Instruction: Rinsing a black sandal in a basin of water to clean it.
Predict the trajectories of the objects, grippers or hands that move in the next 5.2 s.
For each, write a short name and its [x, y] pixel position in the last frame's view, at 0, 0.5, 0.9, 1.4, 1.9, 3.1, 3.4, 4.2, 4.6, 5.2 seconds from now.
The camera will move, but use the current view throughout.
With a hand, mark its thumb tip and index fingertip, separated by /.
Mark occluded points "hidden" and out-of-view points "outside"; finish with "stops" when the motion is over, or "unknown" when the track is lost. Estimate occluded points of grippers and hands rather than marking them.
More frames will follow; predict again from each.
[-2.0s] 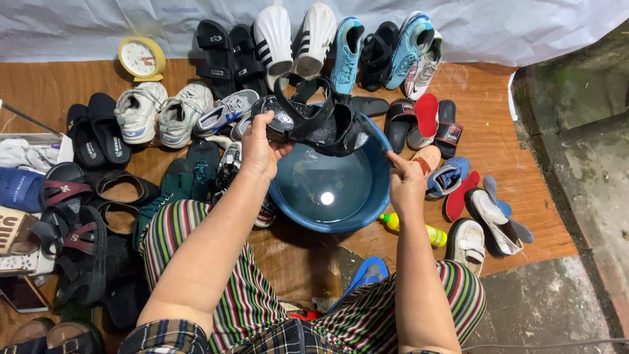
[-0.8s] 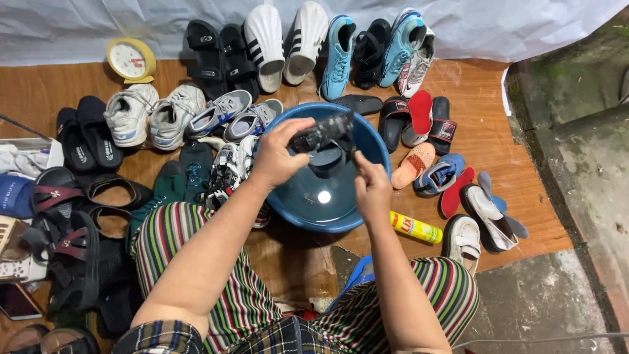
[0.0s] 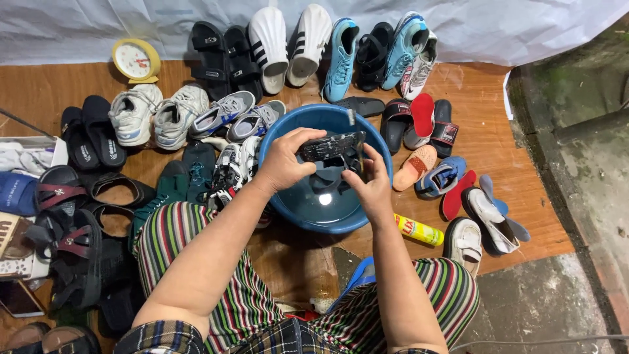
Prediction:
black strap sandal: [332, 149] [334, 157] [345, 162] [322, 146] [316, 137] [316, 130] [318, 131] [320, 138] [297, 143] [288, 143]
dark toothbrush: [356, 138] [370, 141] [353, 143] [331, 153] [338, 156] [352, 150] [358, 150] [373, 140] [347, 178] [323, 153]
left hand: [309, 165]/[327, 133] [325, 160]/[323, 146] [342, 166]/[336, 179] [322, 159]/[321, 157] [315, 150]/[315, 150] [317, 155]/[314, 151] [316, 150]/[309, 155] [318, 161]/[307, 137] [303, 162]/[293, 159] [289, 162]/[284, 161]
right hand: [340, 172]/[362, 143] [354, 169]/[375, 149] [340, 178]/[365, 152] [342, 180]/[337, 160] [345, 180]/[342, 160] [362, 174]/[360, 156] [365, 175]/[362, 156] [365, 162]/[371, 153] [350, 194]/[352, 182] [330, 170]/[329, 157]

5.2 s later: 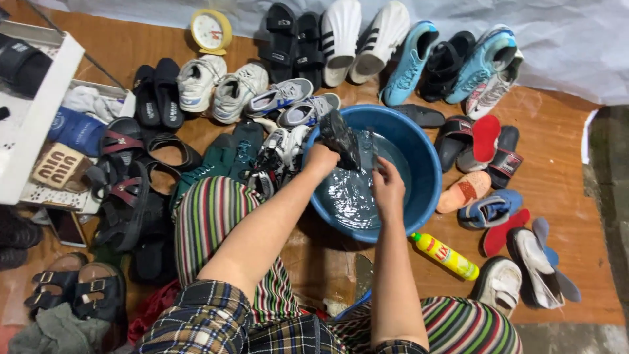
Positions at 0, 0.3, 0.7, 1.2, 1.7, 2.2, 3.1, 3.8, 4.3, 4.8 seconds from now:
black strap sandal: [339, 138] [349, 126] [352, 131] [362, 143] [362, 138] [346, 125] [337, 119] [325, 113] [327, 117] [334, 123]
dark toothbrush: [374, 154] [373, 150] [377, 150] [393, 155] [392, 155] [365, 155] [368, 153] [352, 148] [371, 150] [366, 150]
left hand: [337, 157]/[331, 155] [339, 156]/[334, 154] [342, 155]/[339, 155] [350, 155]/[347, 159] [350, 154]/[348, 154] [345, 149]/[344, 144] [332, 143]/[327, 130] [328, 138]/[321, 125] [331, 141]/[326, 131] [330, 149]/[326, 134]
right hand: [377, 173]/[379, 160] [379, 175]/[379, 156] [378, 172]/[380, 154] [392, 176]/[395, 162] [384, 177]/[394, 162] [362, 177]/[369, 158] [365, 175]/[369, 156] [353, 175]/[354, 153] [370, 170]/[373, 153] [370, 173]/[370, 155]

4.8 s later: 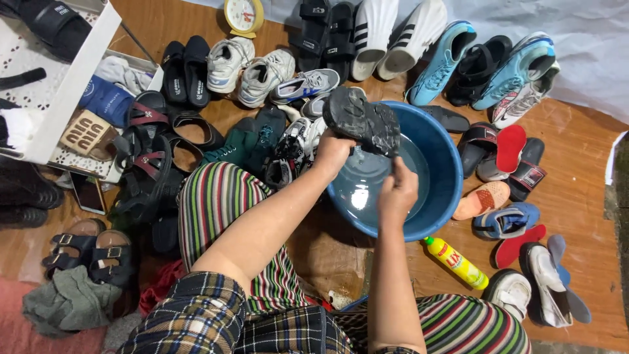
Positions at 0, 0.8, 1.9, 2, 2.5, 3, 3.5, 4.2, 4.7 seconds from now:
black strap sandal: [362, 121] [368, 133] [367, 136] [367, 135] [370, 134] [371, 136] [365, 125] [365, 124] [369, 130]
dark toothbrush: [393, 152] [401, 170] [390, 153] [380, 152] [379, 151] [390, 151] [371, 157] [371, 154] [378, 150]
left hand: [355, 147]/[352, 131] [356, 148]/[352, 153] [354, 148]/[354, 150] [355, 148]/[356, 149] [356, 150]/[357, 147] [357, 151]/[358, 143] [353, 147]/[355, 134] [351, 145]/[356, 135] [358, 146]/[361, 140]
right hand: [394, 176]/[397, 158] [402, 190]/[403, 178] [389, 176]/[393, 158] [378, 175]/[381, 155] [374, 174]/[379, 153] [385, 178]/[392, 159] [370, 181]/[374, 160] [371, 180]/[374, 159] [375, 176]/[380, 154]

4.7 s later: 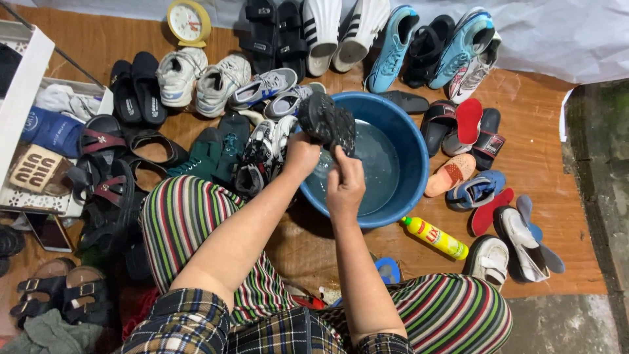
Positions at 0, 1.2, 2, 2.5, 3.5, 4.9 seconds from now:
black strap sandal: [327, 124] [338, 133] [334, 130] [335, 134] [323, 128] [332, 134]
dark toothbrush: [335, 142] [350, 144] [363, 145] [343, 146] [371, 184] [356, 142]
left hand: [320, 141]/[322, 134] [325, 142]/[326, 146] [326, 146]/[324, 149] [324, 151]/[323, 153] [318, 145]/[319, 148] [319, 142]/[322, 155]
right hand: [337, 167]/[337, 145] [354, 165]/[351, 147] [367, 167]/[367, 148] [345, 166]/[345, 147] [374, 190]/[374, 190] [356, 163]/[360, 148]

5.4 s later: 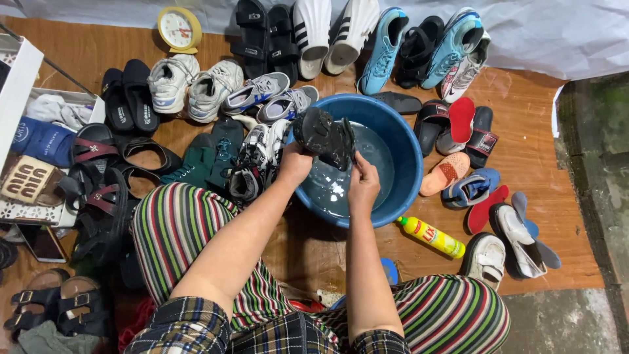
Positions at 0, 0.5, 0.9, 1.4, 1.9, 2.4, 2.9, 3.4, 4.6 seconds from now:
black strap sandal: [324, 137] [316, 127] [309, 124] [306, 119] [303, 122] [296, 124] [301, 123] [307, 126] [313, 129]
dark toothbrush: [351, 144] [342, 150] [341, 150] [329, 152] [352, 162] [351, 163] [344, 150] [354, 149] [364, 149]
left hand: [312, 144]/[314, 151] [309, 145]/[309, 141] [304, 146]/[302, 135] [301, 141]/[299, 132] [300, 144]/[298, 134] [294, 146]/[293, 136] [300, 147]/[298, 138] stops
right hand: [356, 167]/[358, 153] [344, 171]/[346, 156] [347, 170]/[345, 155] [336, 174]/[334, 159] [359, 182]/[358, 172] [356, 184]/[351, 171] [351, 173]/[350, 158] [357, 169]/[356, 156] [368, 170]/[368, 155]

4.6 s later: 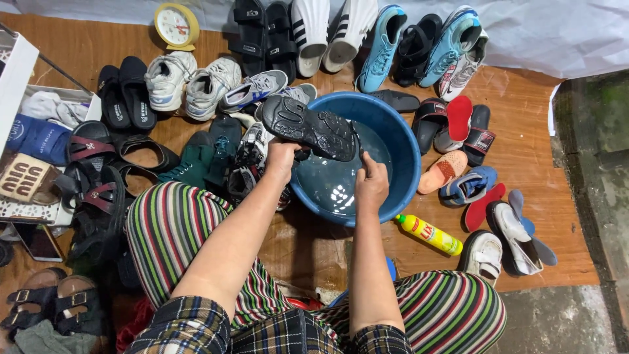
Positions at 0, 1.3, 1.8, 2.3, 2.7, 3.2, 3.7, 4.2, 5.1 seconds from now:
black strap sandal: [310, 128] [310, 129] [318, 135] [313, 132] [313, 130] [307, 121] [310, 125] [308, 132] [322, 135]
dark toothbrush: [361, 148] [329, 152] [322, 148] [323, 149] [323, 151] [341, 154] [361, 155] [350, 157] [341, 146]
left hand: [297, 149]/[297, 138] [300, 148]/[305, 145] [303, 152]/[309, 153] [300, 150]/[304, 149] [305, 149]/[307, 152] [298, 135]/[302, 133] [300, 142]/[303, 139] [300, 149]/[301, 148] [312, 147]/[315, 153]
right hand: [365, 169]/[365, 153] [332, 174]/[332, 158] [322, 169]/[323, 150] [325, 171]/[325, 151] [324, 172]/[327, 153] [343, 175]/[343, 159] [362, 176]/[363, 163] [356, 179]/[355, 166] [341, 172]/[342, 152]

